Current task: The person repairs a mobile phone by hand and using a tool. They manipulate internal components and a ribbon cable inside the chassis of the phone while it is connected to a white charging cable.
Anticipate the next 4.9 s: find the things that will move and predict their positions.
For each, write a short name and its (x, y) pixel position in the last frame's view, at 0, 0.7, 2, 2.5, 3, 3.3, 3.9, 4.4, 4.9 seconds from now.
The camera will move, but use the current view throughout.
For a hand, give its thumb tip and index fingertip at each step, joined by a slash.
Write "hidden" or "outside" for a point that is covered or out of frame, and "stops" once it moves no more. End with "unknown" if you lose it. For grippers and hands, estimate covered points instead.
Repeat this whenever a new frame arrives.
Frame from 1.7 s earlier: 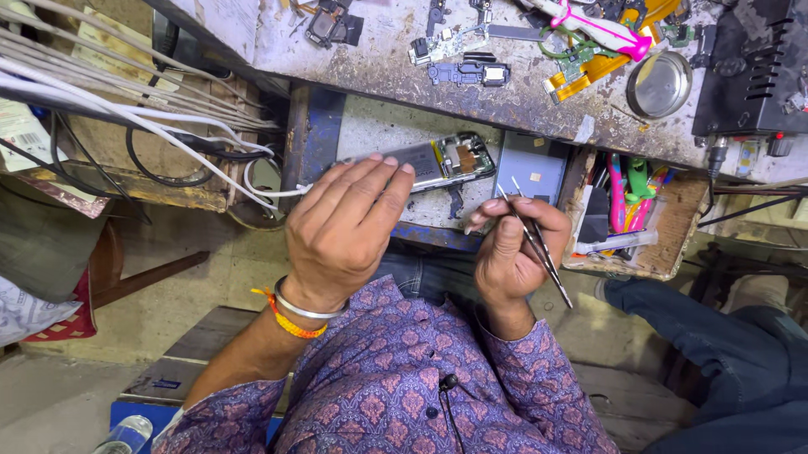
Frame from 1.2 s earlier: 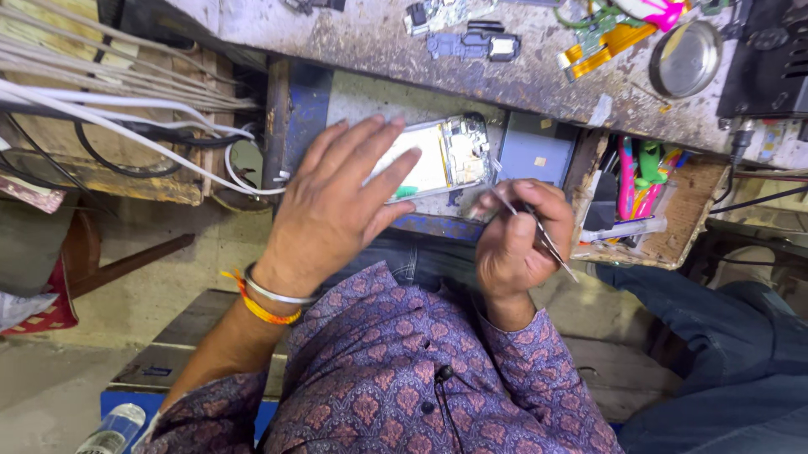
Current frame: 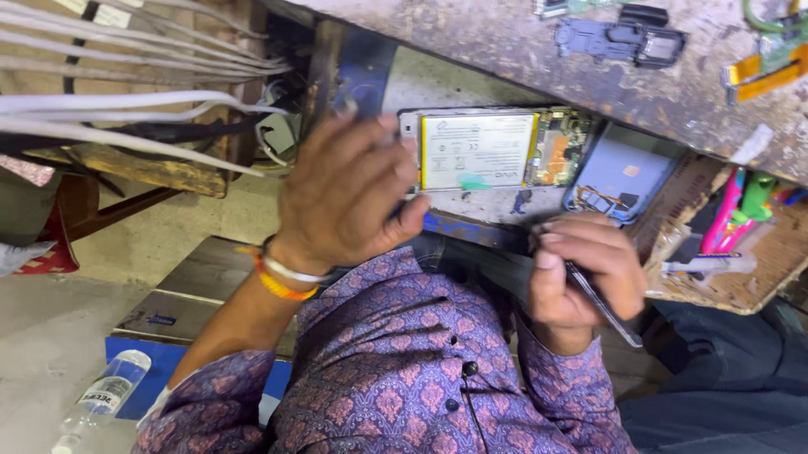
opened smartphone chassis with battery: (495, 149) (495, 149) (495, 149) (495, 149) (495, 149) (495, 149) (484, 146) (475, 138) (479, 138)
black metal tweezers: (591, 293) (474, 229) (467, 216) (468, 215) (483, 229) (547, 251) (598, 259) (592, 257) (582, 248)
white charging cable: (268, 149) (279, 162) (276, 162) (276, 161) (274, 157) (275, 160) (278, 157) (305, 162) (305, 162)
left hand: (422, 194)/(410, 157) (396, 203)/(401, 202) (399, 198)/(393, 205) (399, 195)/(393, 204) (407, 196)/(396, 200) (403, 193)/(395, 200) (403, 187)/(401, 192) (488, 202)/(511, 177) (492, 205)/(519, 176)
right hand: (547, 238)/(560, 233) (439, 199)/(447, 188) (434, 189)/(441, 174) (437, 189)/(440, 176) (446, 194)/(456, 185) (514, 224)/(538, 205) (574, 235)/(594, 222) (569, 226)/(575, 216) (559, 219)/(569, 210)

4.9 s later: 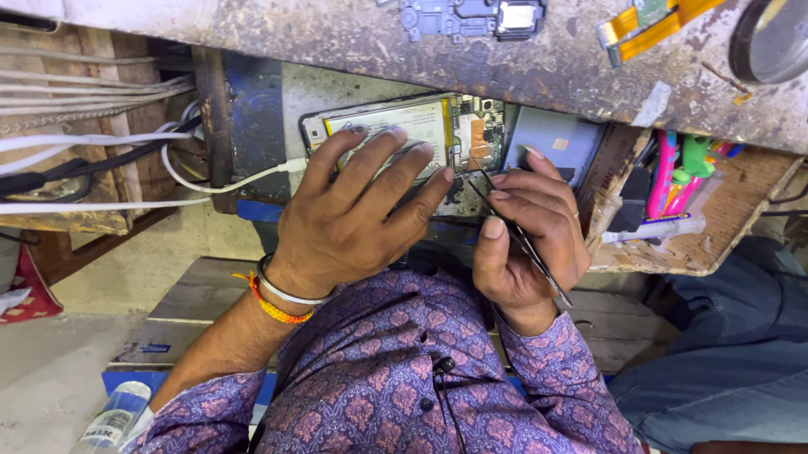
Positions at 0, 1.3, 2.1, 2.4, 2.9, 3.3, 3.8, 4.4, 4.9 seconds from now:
black metal tweezers: (520, 240) (509, 249) (503, 250) (498, 249) (497, 250) (498, 250) (508, 248) (500, 247) (516, 257)
right hand: (491, 212)/(504, 201) (476, 206)/(486, 209) (472, 210)/(483, 210) (470, 210)/(480, 211) (468, 208)/(479, 209) (469, 209)/(479, 210) (477, 207)/(489, 208) (472, 207)/(484, 208) (483, 216)/(497, 217)

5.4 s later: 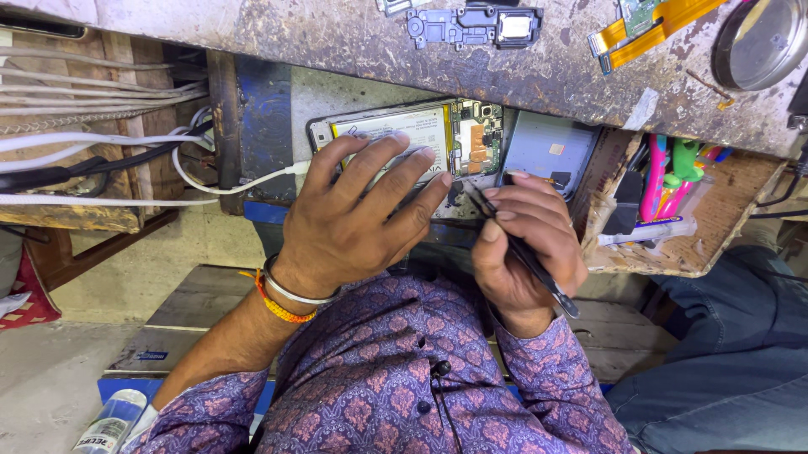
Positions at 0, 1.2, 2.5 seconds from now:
black metal tweezers: (521, 251) (511, 237) (547, 244)
right hand: (485, 220)/(509, 216) (480, 206)/(499, 204) (501, 222)/(530, 212)

